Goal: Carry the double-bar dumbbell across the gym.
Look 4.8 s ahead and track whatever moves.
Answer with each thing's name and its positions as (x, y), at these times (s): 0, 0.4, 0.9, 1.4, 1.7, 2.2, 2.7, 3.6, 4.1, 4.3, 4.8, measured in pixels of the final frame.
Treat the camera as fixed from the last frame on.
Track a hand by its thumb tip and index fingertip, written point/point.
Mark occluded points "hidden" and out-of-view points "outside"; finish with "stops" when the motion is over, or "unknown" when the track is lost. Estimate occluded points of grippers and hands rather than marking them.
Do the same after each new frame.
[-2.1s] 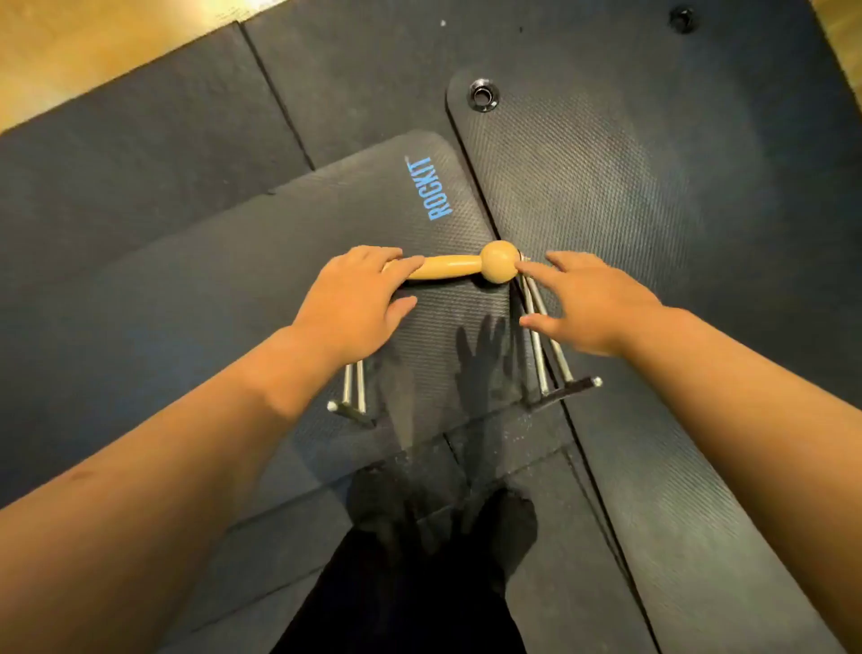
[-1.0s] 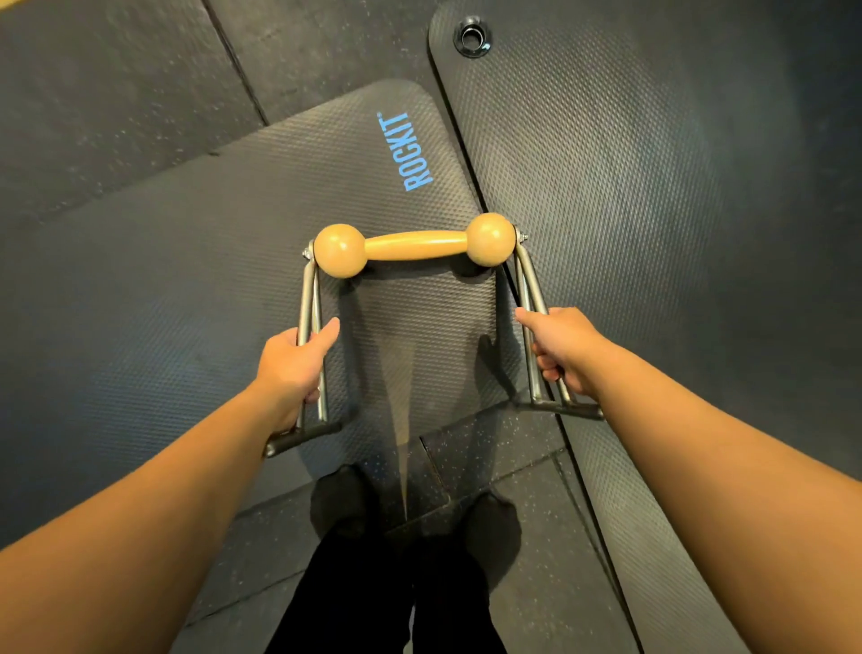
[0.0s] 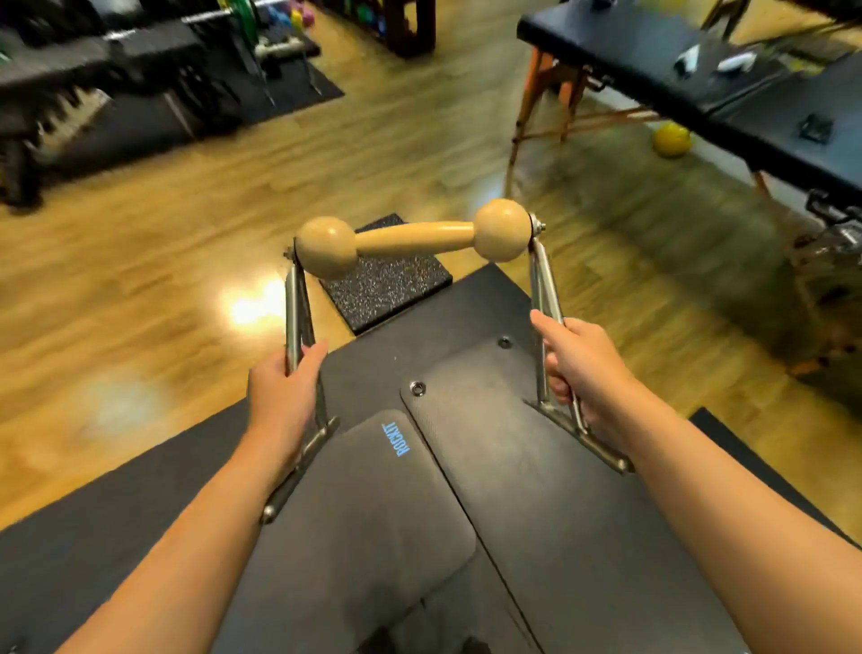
wooden dumbbell bar on metal legs: (415, 239) hidden hidden hidden hidden hidden outside outside outside outside outside
left hand: (316, 332)/(312, 362) outside unknown
right hand: (536, 306)/(556, 335) outside unknown

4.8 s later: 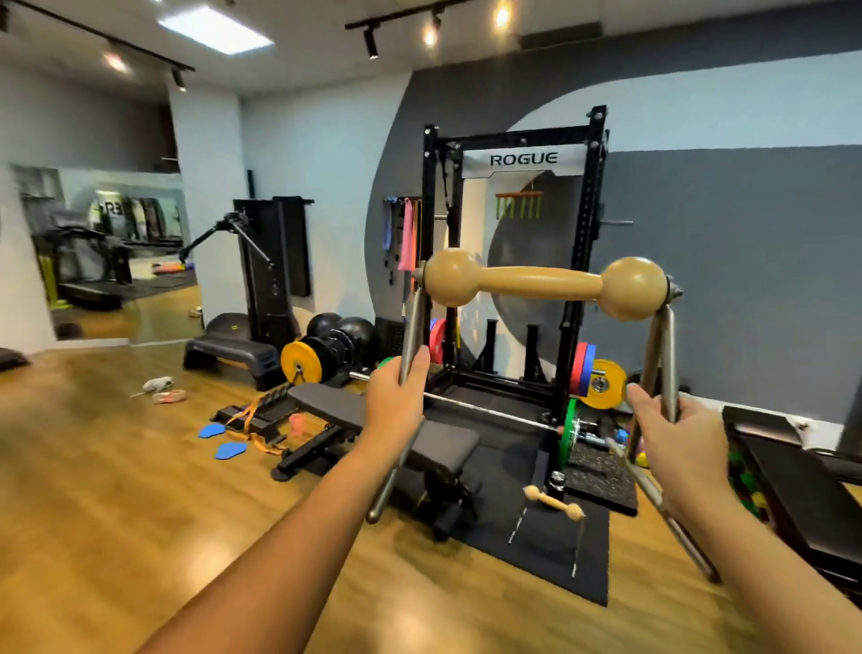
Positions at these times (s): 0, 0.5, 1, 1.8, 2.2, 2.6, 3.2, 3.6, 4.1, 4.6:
wooden dumbbell bar on metal legs: (540, 283) (428, 252) (385, 230) (275, 208) (228, 210) (194, 200) (136, 201) (112, 206) (84, 209) (56, 210)
left hand: (422, 345)/(416, 383) (359, 298)/(357, 329) (335, 271)/(338, 291) (240, 239)/(236, 259) (198, 236)/(199, 254) (170, 224)/(167, 240) (109, 223)/(106, 235) (87, 226)/(86, 237) (65, 224)/(60, 237) (35, 225)/(33, 235)
right hand: (628, 379)/(639, 420) (487, 311)/(497, 332) (431, 272)/(436, 287) (313, 243)/(316, 257) (264, 240)/(269, 252) (228, 228)/(230, 238) (171, 226)/(173, 235) (145, 228)/(148, 237) (115, 227)/(119, 234) (86, 227)/(89, 233)

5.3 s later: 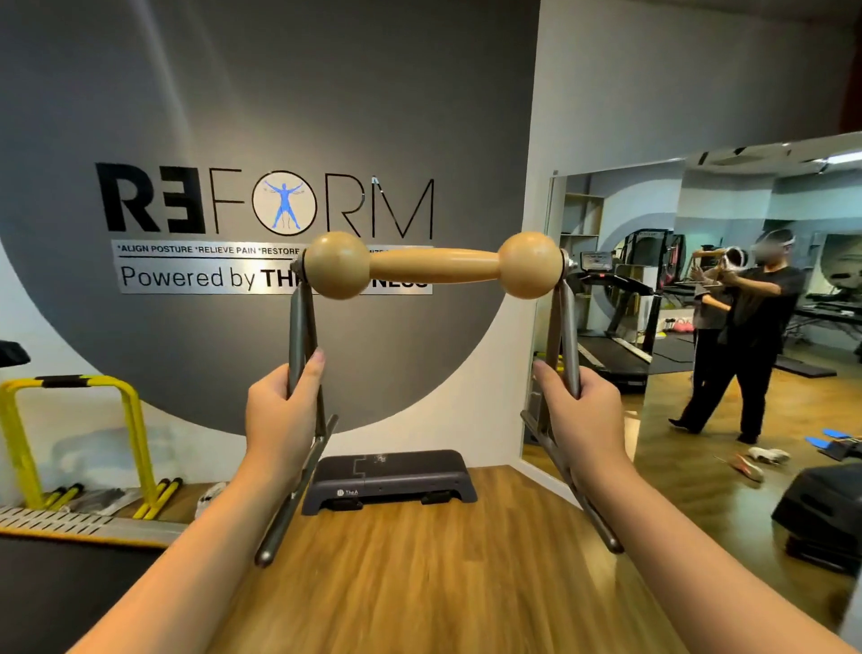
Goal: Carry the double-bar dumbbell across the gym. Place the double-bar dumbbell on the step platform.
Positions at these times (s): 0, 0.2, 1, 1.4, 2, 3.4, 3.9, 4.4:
wooden dumbbell bar on metal legs: (434, 264) (423, 264) (403, 268) (386, 273) (373, 307) (360, 429) (361, 432) (362, 436)
left hand: (318, 352)/(310, 402) (334, 322)/(333, 356) (360, 295)/(362, 314) (347, 298)/(351, 311) (343, 323)/(342, 336) (335, 444)/(337, 447) stops
right hand: (539, 362)/(542, 391) (495, 336)/(497, 354) (442, 302)/(446, 313) (419, 301)/(421, 310) (396, 323)/(402, 335) (383, 442)/(383, 447) (383, 444)/(384, 452) (384, 449)/(384, 456)

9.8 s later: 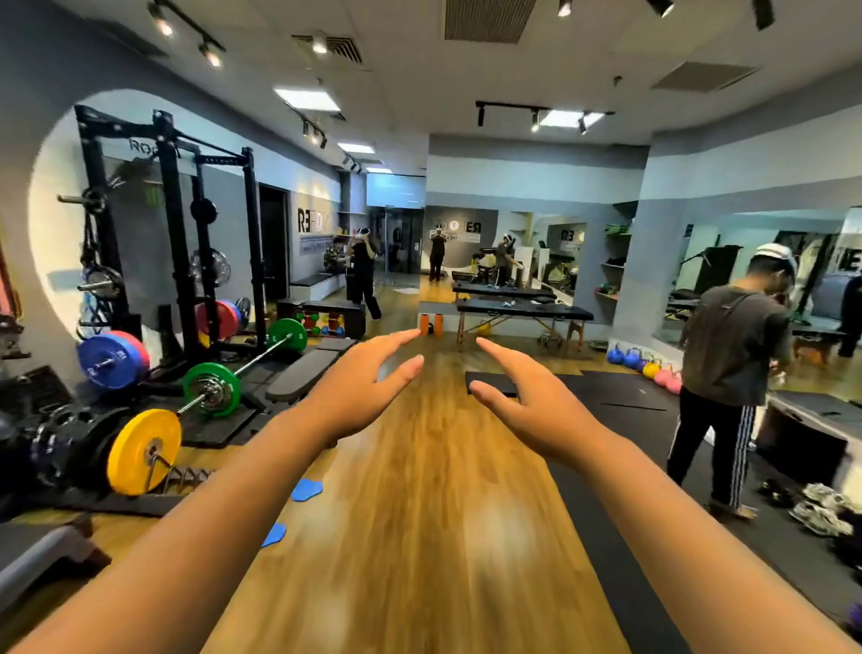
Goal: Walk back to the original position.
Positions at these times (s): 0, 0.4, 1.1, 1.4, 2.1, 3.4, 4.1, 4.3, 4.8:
left hand: (421, 358)/(418, 330) (384, 305)/(387, 290) (389, 272)/(390, 263) (393, 260)/(394, 252) (398, 257)/(400, 253) (413, 250)/(414, 248) stops
right hand: (472, 380)/(480, 332) (423, 314)/(432, 288) (406, 279)/(412, 265) (406, 268)/(411, 256) (409, 262)/(414, 254) (420, 253)/(423, 248) stops

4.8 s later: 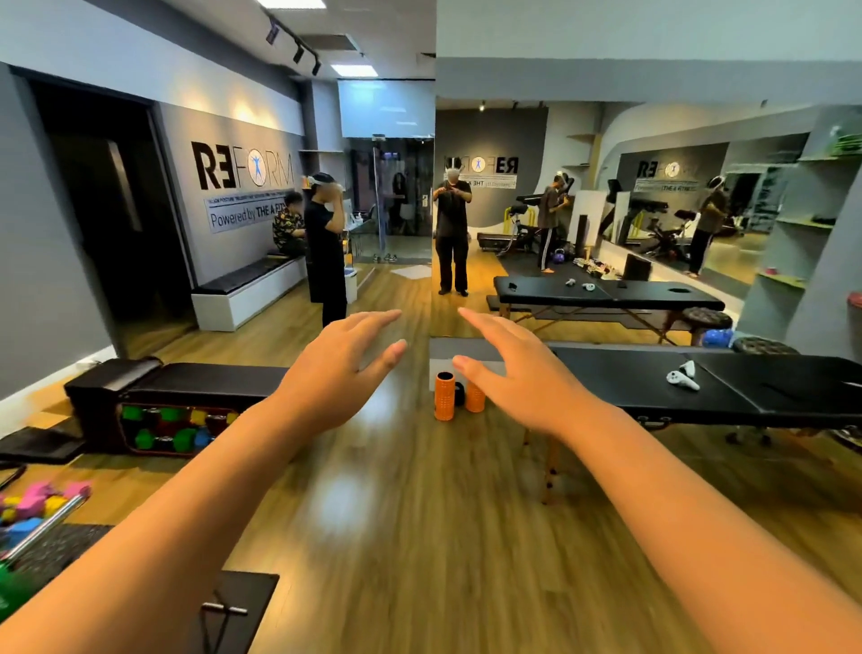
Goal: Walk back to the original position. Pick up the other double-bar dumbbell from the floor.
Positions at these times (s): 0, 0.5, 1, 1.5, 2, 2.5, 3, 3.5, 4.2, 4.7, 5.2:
wooden dumbbell bar on metal legs: (220, 604) (220, 604) (220, 604) (220, 604) (220, 604) (220, 604) (220, 604) (220, 604) (220, 604) (220, 604) (161, 621)
left hand: (402, 342)/(395, 309) (361, 282)/(349, 264) (299, 288)/(286, 274) (222, 311)/(207, 302) (166, 363)/(141, 364) (149, 427)/(108, 427) (130, 500)/(97, 505) (168, 594)/(137, 598) outside outside outside
right hand: (456, 353)/(461, 303) (401, 295)/(396, 264) (335, 290)/(326, 266) (258, 305)/(247, 285) (210, 349)/(189, 336) (176, 411)/(151, 399) (152, 474)/(138, 467) (193, 562)/(181, 548) (207, 608)/(211, 591) (206, 611)/(218, 593) (198, 611)/(209, 603)

